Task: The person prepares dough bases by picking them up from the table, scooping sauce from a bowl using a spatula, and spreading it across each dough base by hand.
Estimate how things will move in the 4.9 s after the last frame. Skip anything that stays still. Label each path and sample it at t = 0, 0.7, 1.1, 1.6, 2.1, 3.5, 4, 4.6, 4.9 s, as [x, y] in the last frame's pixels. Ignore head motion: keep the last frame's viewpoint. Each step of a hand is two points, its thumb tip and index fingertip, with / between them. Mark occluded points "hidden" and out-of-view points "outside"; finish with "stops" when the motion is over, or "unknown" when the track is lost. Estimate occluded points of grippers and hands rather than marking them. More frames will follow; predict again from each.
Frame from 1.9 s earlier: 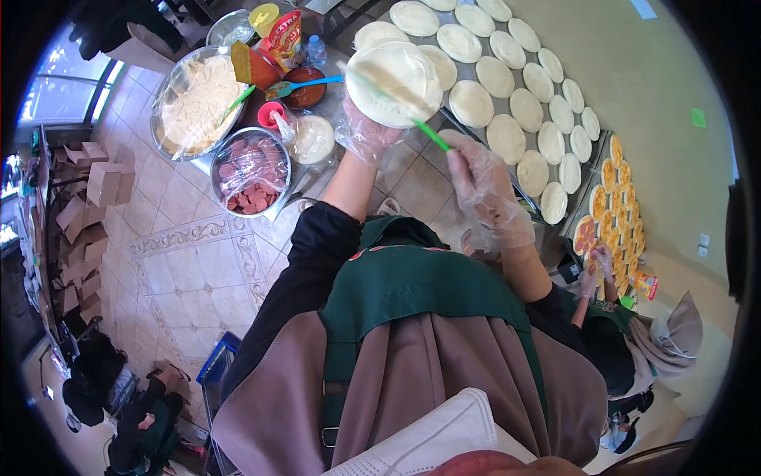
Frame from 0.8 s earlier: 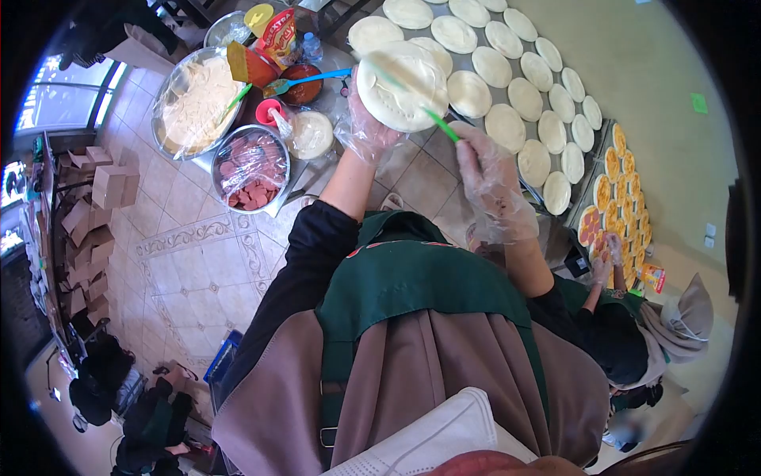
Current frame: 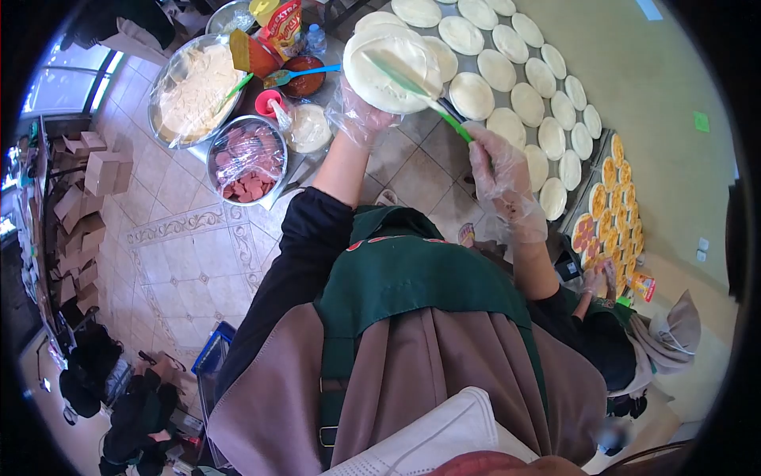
round dough base with white sauce: [392, 69] [363, 45] [363, 49] [352, 52] [358, 51] [307, 94] [274, 122] [217, 128] [172, 153]
green spatula: [426, 98] [403, 99] [401, 85] [434, 80] [377, 116] [346, 77] [237, 146] [195, 163] [186, 106]
left hand: [350, 59]/[387, 38] [310, 43]/[345, 14] [305, 49]/[342, 17] [301, 52]/[327, 23] [304, 52]/[334, 25] [259, 101]/[289, 68] [229, 127]/[256, 99] [187, 140]/[204, 112] [153, 166]/[160, 142]
right hand: [470, 150]/[465, 132] [457, 147]/[453, 128] [456, 131]/[452, 116] [477, 140]/[473, 124] [435, 166]/[431, 151] [398, 113]/[395, 106] [291, 144]/[283, 134] [234, 154]/[224, 147] [220, 105]/[213, 99]

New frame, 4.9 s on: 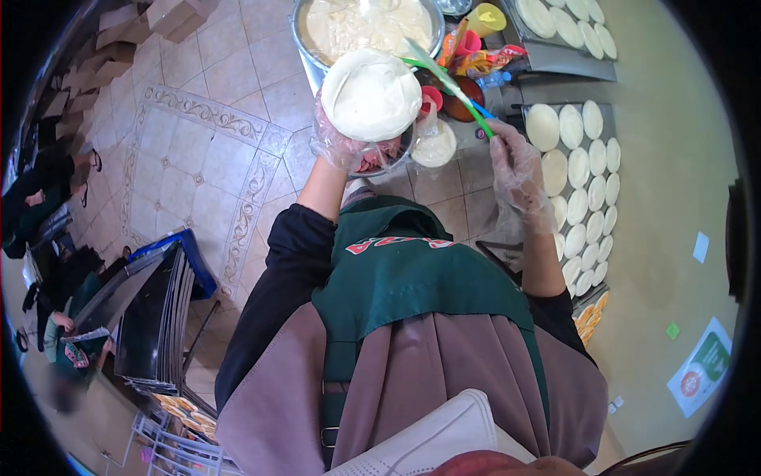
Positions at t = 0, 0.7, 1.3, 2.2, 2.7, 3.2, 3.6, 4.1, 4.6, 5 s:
round dough base with white sauce: [371, 95] [395, 73] [403, 78] [357, 100] [358, 95] [361, 70] [371, 58] [348, 62] [339, 63] [264, 97]
green spatula: [453, 88] [461, 58] [492, 69] [451, 51] [447, 62] [455, 88] [455, 69] [413, 109] [372, 115] [406, 55]
left hand: [338, 85]/[360, 66] [344, 71]/[380, 45] [366, 79]/[380, 50] [347, 102]/[349, 65] [342, 83]/[354, 55] [347, 55]/[367, 34] [393, 75]/[367, 31] [372, 79]/[352, 33] [322, 73]/[327, 38] [239, 109]/[252, 77]
right hand: [495, 140]/[490, 124] [508, 102]/[502, 87] [531, 123]/[521, 110] [529, 96]/[512, 85] [516, 84]/[505, 75] [511, 115]/[504, 101] [517, 104]/[506, 91] [482, 129]/[472, 115] [441, 139]/[432, 124] [460, 87]/[454, 86]

